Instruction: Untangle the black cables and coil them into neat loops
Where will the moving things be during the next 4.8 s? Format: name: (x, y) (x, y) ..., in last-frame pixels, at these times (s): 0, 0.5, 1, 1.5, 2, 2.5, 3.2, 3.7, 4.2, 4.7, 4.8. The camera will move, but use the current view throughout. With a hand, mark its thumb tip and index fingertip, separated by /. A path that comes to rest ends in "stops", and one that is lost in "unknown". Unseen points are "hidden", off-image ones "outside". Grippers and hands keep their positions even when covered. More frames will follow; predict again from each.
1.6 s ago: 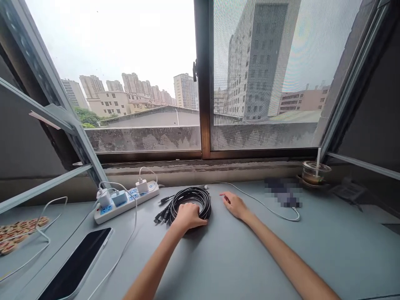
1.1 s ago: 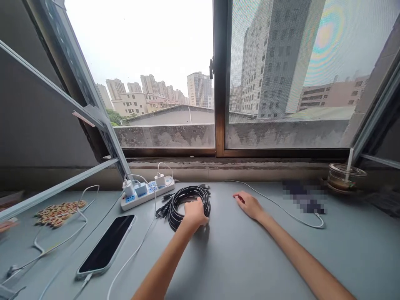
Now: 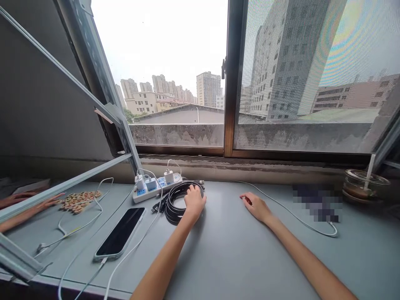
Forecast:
black HDMI cable: hidden (185, 187) (195, 173) (225, 188) (216, 199) (191, 153) (232, 171) (215, 149) (238, 137) (235, 147) (234, 148)
left hand: (202, 195)/(198, 191) (196, 177)/(196, 181) (213, 184)/(211, 182) (238, 208)/(234, 209) (225, 211)/(223, 215) (180, 140)/(181, 146) (239, 150)/(232, 139) (221, 135)/(216, 128) (174, 133)/(174, 131) (131, 143)/(153, 146) (132, 144)/(155, 148)
right hand: (244, 198)/(240, 199) (245, 199)/(241, 199) (245, 199)/(241, 199) (244, 199)/(241, 198) (244, 198)/(239, 197) (243, 199)/(238, 198) (247, 155)/(239, 169) (229, 140)/(226, 146) (302, 127)/(292, 129) (334, 129)/(327, 119) (332, 132)/(327, 119)

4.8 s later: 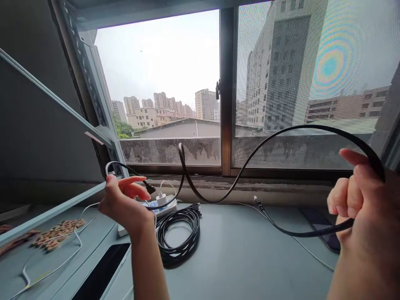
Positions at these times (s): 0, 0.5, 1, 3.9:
black HDMI cable: (234, 185) (234, 201) (225, 200) (242, 170)
left hand: (116, 179)/(143, 181) (172, 175)/(184, 191) (213, 169)/(219, 209) (236, 170)/(240, 182)
right hand: (350, 167)/(341, 151) (297, 182)/(301, 165) (225, 196)/(228, 175) (259, 184)/(247, 162)

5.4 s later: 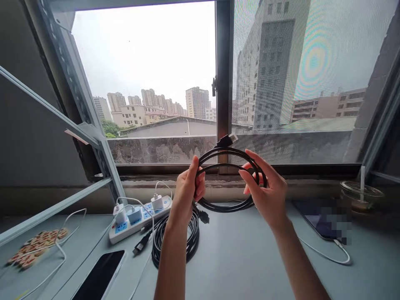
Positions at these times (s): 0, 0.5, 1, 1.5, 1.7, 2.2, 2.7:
black HDMI cable: (229, 178) (230, 190) (252, 196) (253, 198) (252, 199) (250, 200) (234, 205)
left hand: (199, 156)/(199, 183) (199, 161)/(201, 161) (233, 179)/(230, 157) (239, 179)/(239, 159) (235, 178)/(235, 160) (233, 176)/(226, 183) (226, 178)/(221, 181)
right hand: (241, 173)/(245, 153) (252, 175)/(245, 160) (273, 174)/(268, 159) (267, 171)/(264, 159) (265, 172)/(263, 162) (263, 172)/(261, 163) (246, 179)/(249, 189)

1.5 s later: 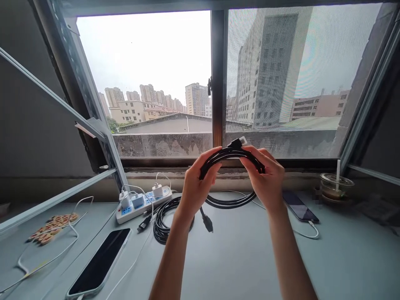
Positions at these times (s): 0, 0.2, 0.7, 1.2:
black HDMI cable: (230, 178) (229, 178) (228, 180) (216, 184)
left hand: (219, 164)/(221, 149) (216, 162)/(218, 150) (216, 162)/(212, 169) (210, 163)/(208, 167)
right hand: (242, 158)/(240, 149) (240, 159)/(238, 151) (239, 159)/(238, 152) (226, 164)/(230, 174)

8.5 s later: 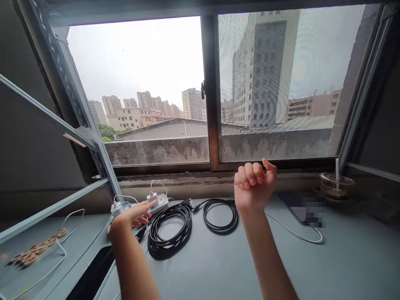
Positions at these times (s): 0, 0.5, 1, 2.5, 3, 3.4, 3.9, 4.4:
black HDMI cable: hidden hidden hidden hidden (165, 222) (152, 199) (148, 173) (204, 197)
left hand: (158, 199)/(153, 209) (166, 197)/(162, 208) (170, 199)/(166, 210) unknown
right hand: (263, 158)/(260, 185) (294, 161)/(293, 179) (285, 153)/(290, 177) unknown

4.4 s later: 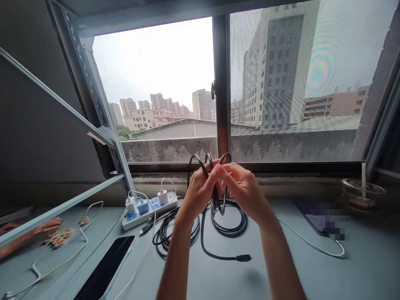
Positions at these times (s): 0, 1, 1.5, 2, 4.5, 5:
black HDMI cable: (212, 196) (223, 166) (218, 184) (232, 199) (206, 198) (219, 193)
left hand: (221, 167)/(225, 160) (167, 152)/(178, 157) (167, 160)/(179, 171) (197, 166)/(210, 176) (199, 171)/(206, 188) (212, 184)/(206, 162)
right hand: (217, 169)/(211, 174) (324, 146)/(296, 142) (299, 158)/(290, 139) (247, 167)/(244, 154) (211, 182)/(211, 162) unknown

